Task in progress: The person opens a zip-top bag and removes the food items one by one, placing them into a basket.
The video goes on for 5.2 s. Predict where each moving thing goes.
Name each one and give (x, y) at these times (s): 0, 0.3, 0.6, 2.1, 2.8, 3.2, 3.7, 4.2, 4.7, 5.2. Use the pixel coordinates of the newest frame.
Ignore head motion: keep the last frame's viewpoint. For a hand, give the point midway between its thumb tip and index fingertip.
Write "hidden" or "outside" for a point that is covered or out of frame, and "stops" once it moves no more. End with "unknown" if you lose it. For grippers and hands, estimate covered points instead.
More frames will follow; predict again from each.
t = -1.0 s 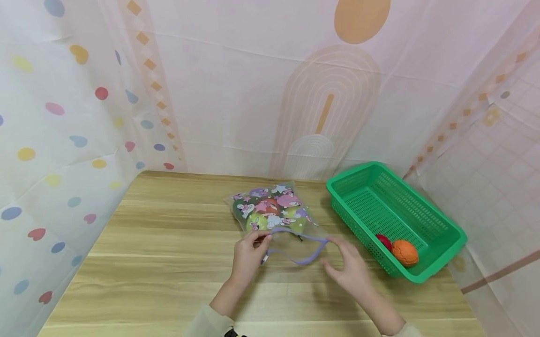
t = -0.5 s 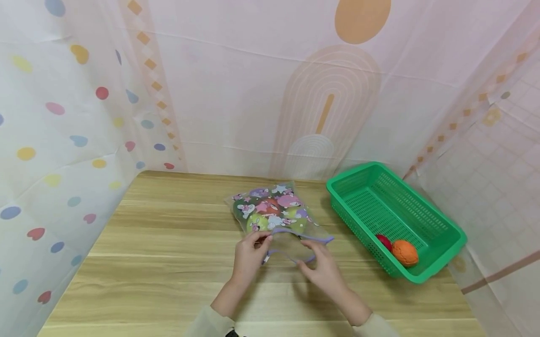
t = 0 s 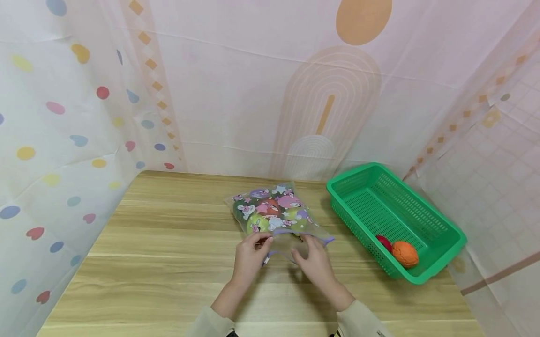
yellow-green pear: (291, 214) (291, 214) (291, 214) hidden hidden (291, 230) (290, 236) (291, 243) (298, 247) (314, 246)
right hand: (283, 239) (283, 235) (284, 228) unknown

